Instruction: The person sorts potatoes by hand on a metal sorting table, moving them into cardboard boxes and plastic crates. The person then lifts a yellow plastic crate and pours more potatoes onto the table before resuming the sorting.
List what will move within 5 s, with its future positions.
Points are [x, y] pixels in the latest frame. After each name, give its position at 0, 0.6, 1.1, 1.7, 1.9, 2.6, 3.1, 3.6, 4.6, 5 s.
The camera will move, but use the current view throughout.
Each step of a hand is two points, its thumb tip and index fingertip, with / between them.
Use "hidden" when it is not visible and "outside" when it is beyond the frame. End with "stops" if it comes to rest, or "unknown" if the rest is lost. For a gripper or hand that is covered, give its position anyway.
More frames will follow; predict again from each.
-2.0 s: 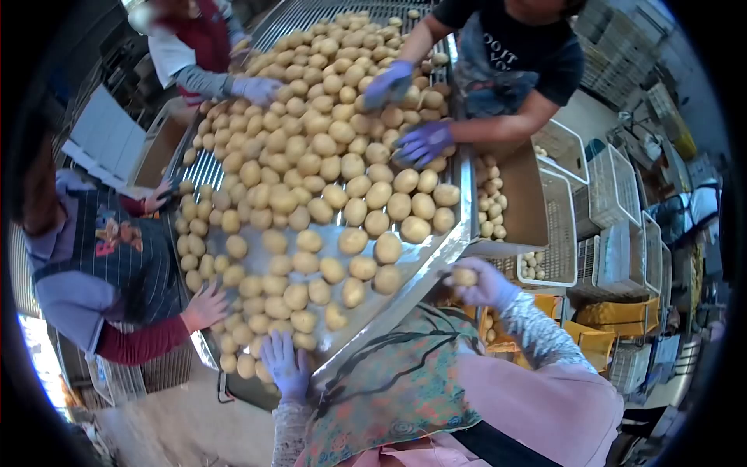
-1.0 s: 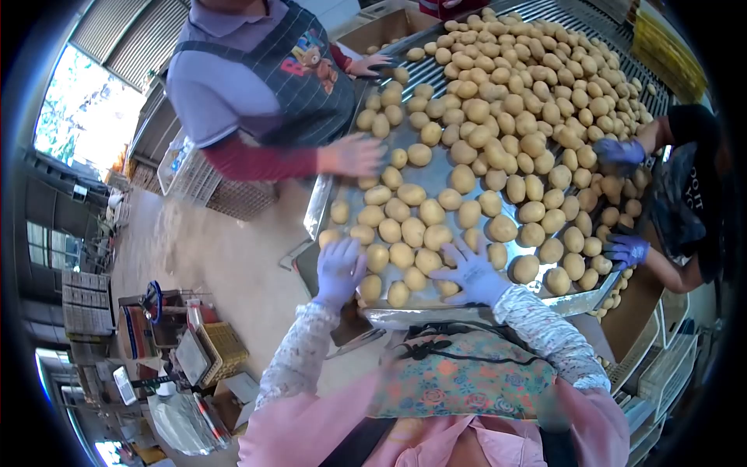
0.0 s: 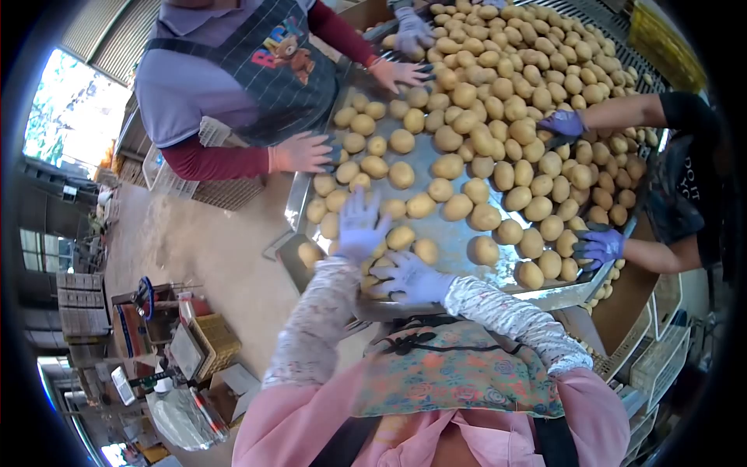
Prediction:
left hand: [388, 223]/[381, 202] [448, 223]/[435, 189] [363, 263]/[361, 256] [404, 237]/[403, 207] [456, 225]/[448, 195] [362, 243]/[354, 228] [396, 268]/[391, 233] [395, 238]/[390, 207] [353, 250]/[346, 226] [413, 283]/[420, 250]
right hand: [391, 295]/[372, 288] [468, 243]/[470, 209] [413, 300]/[397, 274] [549, 251]/[565, 228] [500, 255]/[512, 224] [405, 291]/[400, 248] [469, 153]/[477, 121] [536, 301]/[543, 276] [409, 299]/[390, 260] [481, 248]/[474, 235]

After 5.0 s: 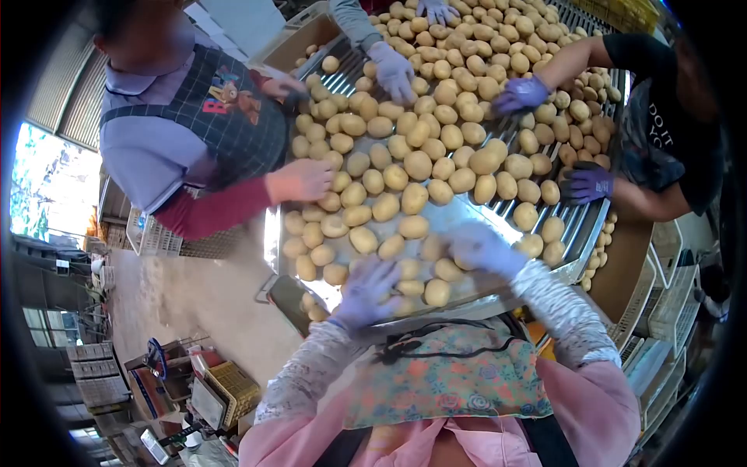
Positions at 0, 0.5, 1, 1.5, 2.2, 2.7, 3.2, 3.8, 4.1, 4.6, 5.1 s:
yellow potato: hidden hidden hidden hidden hidden hidden hidden [543, 280] [628, 281] hidden hidden
left hand: [398, 302]/[398, 269] [437, 268]/[428, 234] [360, 269]/[345, 245] [382, 238]/[363, 209] [346, 295]/[332, 268] [373, 277]/[362, 248] [412, 283]/[405, 254] [443, 278]/[441, 244] [378, 302]/[378, 272] [389, 315]/[392, 292] [374, 266]/[356, 244]
right hand: [457, 255]/[447, 243] [487, 236]/[484, 209] [392, 314]/[375, 289] [539, 208]/[560, 183] [424, 304]/[406, 276] [435, 215]/[428, 200] [455, 240]/[449, 218] [545, 270]/[543, 262] [624, 276]/[637, 271] [485, 283]/[481, 241] [400, 304]/[383, 292]

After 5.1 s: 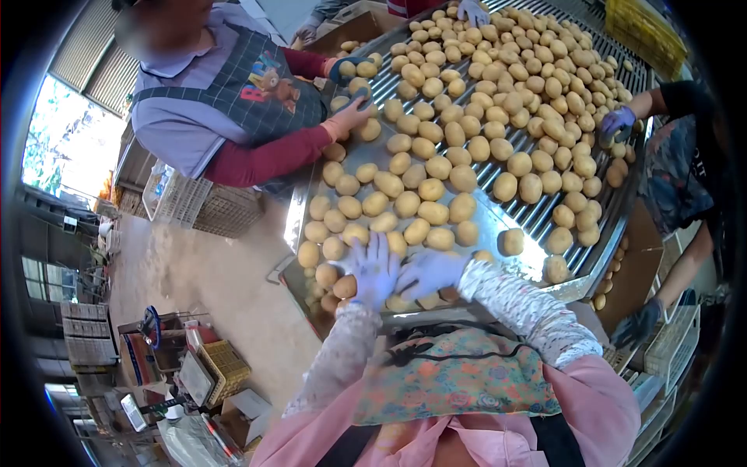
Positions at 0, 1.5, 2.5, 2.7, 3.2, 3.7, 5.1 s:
left hand: [390, 260]/[376, 236] [367, 290]/[370, 269] [475, 239]/[468, 218] [487, 278]/[492, 254] [396, 237]/[402, 212] [428, 295]/[433, 264] [366, 421]/[355, 418]
right hand: [412, 298]/[397, 285] [616, 284]/[631, 271] [489, 279]/[487, 252] [558, 276]/[551, 260] [526, 274]/[527, 261] [485, 261]/[486, 246] [362, 309]/[335, 280]

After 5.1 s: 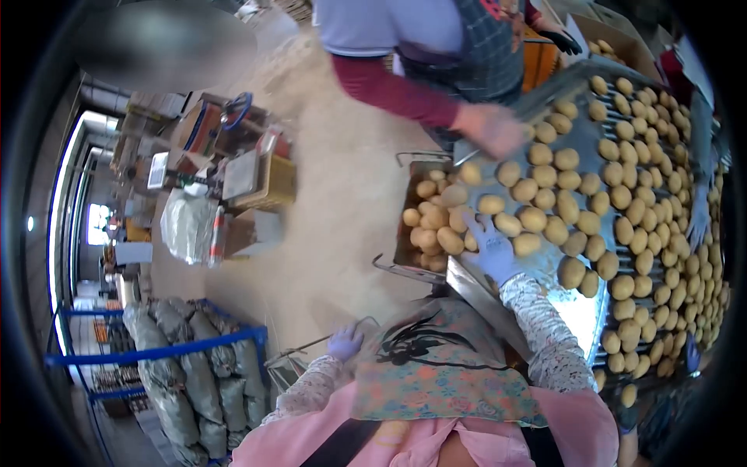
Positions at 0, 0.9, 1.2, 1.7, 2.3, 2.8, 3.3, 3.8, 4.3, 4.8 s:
grey-green sack on a metal frame: [301, 368] [290, 367] [298, 364] [292, 357] [342, 260] [438, 186] [412, 195] [403, 227] [419, 218] [423, 196]
left hand: [362, 336]/[355, 324] [296, 353]/[292, 351] [307, 347]/[306, 348] [365, 331]/[364, 326] [422, 260]/[424, 257] [447, 167]/[449, 148] [401, 258]/[408, 266] [360, 249]/[359, 243] [420, 173]/[421, 172] [434, 187]/[429, 171]
right hand: [464, 259]/[468, 217] [492, 226]/[493, 198] [504, 224]/[506, 200] [488, 227]/[489, 202] [463, 232]/[467, 210] stops

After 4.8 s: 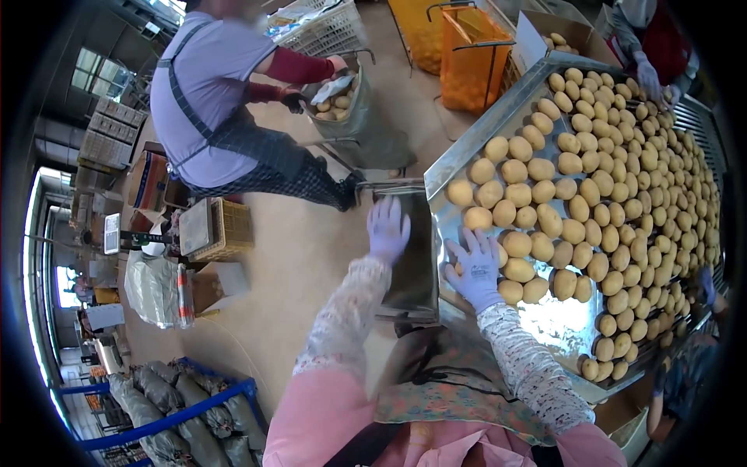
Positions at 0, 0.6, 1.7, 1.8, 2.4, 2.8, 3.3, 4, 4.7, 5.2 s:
grey-green sack on a metal frame: [411, 257] [414, 268] [588, 317] stops
yellow potato: hidden hidden hidden hidden hidden hidden hidden [597, 354] [612, 377] hidden
left hand: [407, 223]/[399, 206] [424, 320]/[420, 317] [514, 247]/[526, 219] [522, 219]/[524, 187] [490, 293]/[506, 256] [519, 302]/[543, 275] [556, 289]/[569, 257] [506, 279]/[519, 248] [493, 296]/[517, 270] [512, 327]/[536, 298]
right hand: [449, 266]/[451, 244] [466, 295]/[460, 276] [613, 321]/[626, 311] [627, 306]/[642, 296] [551, 339]/[572, 317] [513, 341]/[519, 325] [602, 336]/[619, 326] [588, 350]/[607, 337] [610, 373]/[621, 368] [570, 350]/[596, 329]

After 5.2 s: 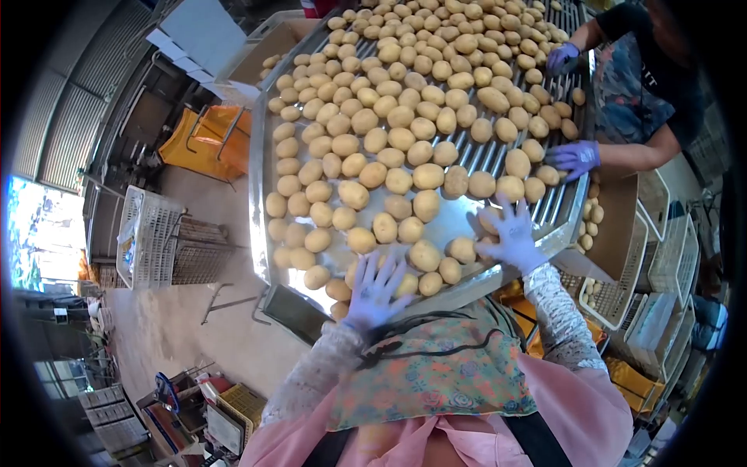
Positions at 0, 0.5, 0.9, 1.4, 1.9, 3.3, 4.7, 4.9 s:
left hand: [406, 294]/[395, 259] [374, 263]/[369, 233] [400, 216]/[371, 190] [358, 290]/[344, 262] [380, 263]/[378, 244] [390, 297]/[382, 264] [356, 250]/[338, 218] [374, 210]/[348, 186]
right hand: [480, 249]/[479, 211] [417, 297]/[403, 278] [481, 149]/[495, 124] [427, 274]/[414, 241] [438, 279]/[424, 265] [428, 184]/[419, 159] [525, 164]/[533, 148] [507, 152]/[521, 135]

